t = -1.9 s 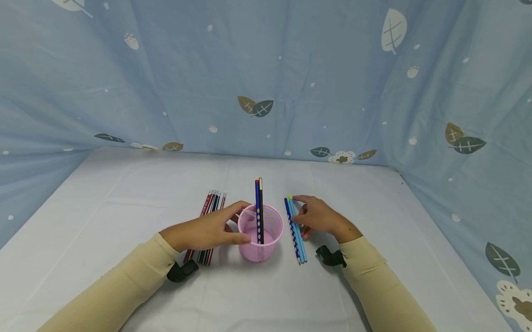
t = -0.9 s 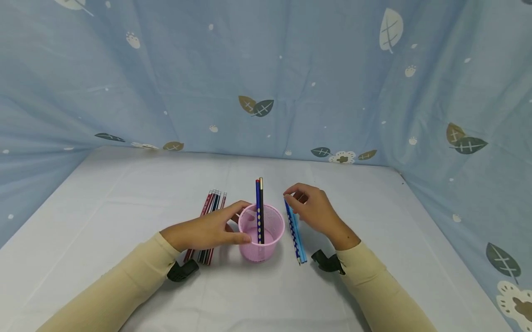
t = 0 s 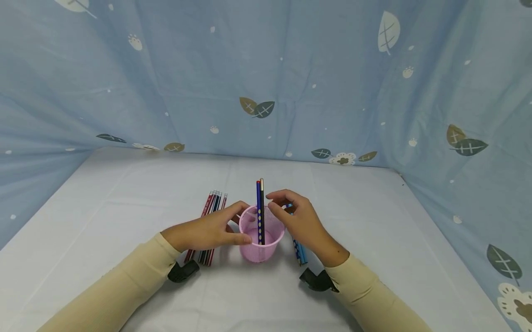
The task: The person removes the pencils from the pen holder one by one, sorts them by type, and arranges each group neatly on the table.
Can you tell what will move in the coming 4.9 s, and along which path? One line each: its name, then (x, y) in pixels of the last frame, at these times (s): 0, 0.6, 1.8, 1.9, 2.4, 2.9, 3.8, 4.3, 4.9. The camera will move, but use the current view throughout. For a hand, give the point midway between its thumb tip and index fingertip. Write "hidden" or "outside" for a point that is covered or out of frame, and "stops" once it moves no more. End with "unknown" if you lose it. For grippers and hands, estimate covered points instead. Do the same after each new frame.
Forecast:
black pencil with gold end: (263, 215) (263, 215) (273, 209) (276, 205) (314, 204) (316, 211) (308, 222) (307, 224) (305, 229)
right hand: (265, 203) (260, 205) (271, 202) (273, 199) (313, 200) (316, 202) (303, 206) (302, 209) (299, 215)

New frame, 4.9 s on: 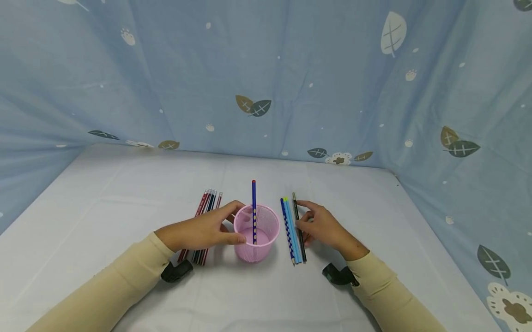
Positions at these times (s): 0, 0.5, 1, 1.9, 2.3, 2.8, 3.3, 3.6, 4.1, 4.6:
right hand: (294, 214) (290, 220) (288, 221) (285, 216) (277, 216) (260, 211) (257, 216) (255, 218) (252, 220) (249, 225)

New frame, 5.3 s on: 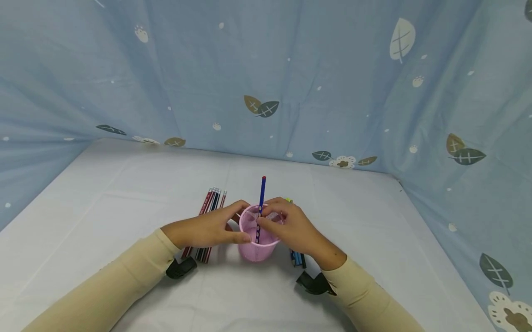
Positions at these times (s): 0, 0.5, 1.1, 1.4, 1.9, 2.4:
dark blue dotted pencil with red end: (260, 212) (284, 192) (303, 187) (317, 191) (316, 195) (305, 219)
right hand: (256, 223) (276, 200) (299, 182) (313, 183) (313, 184) (300, 206)

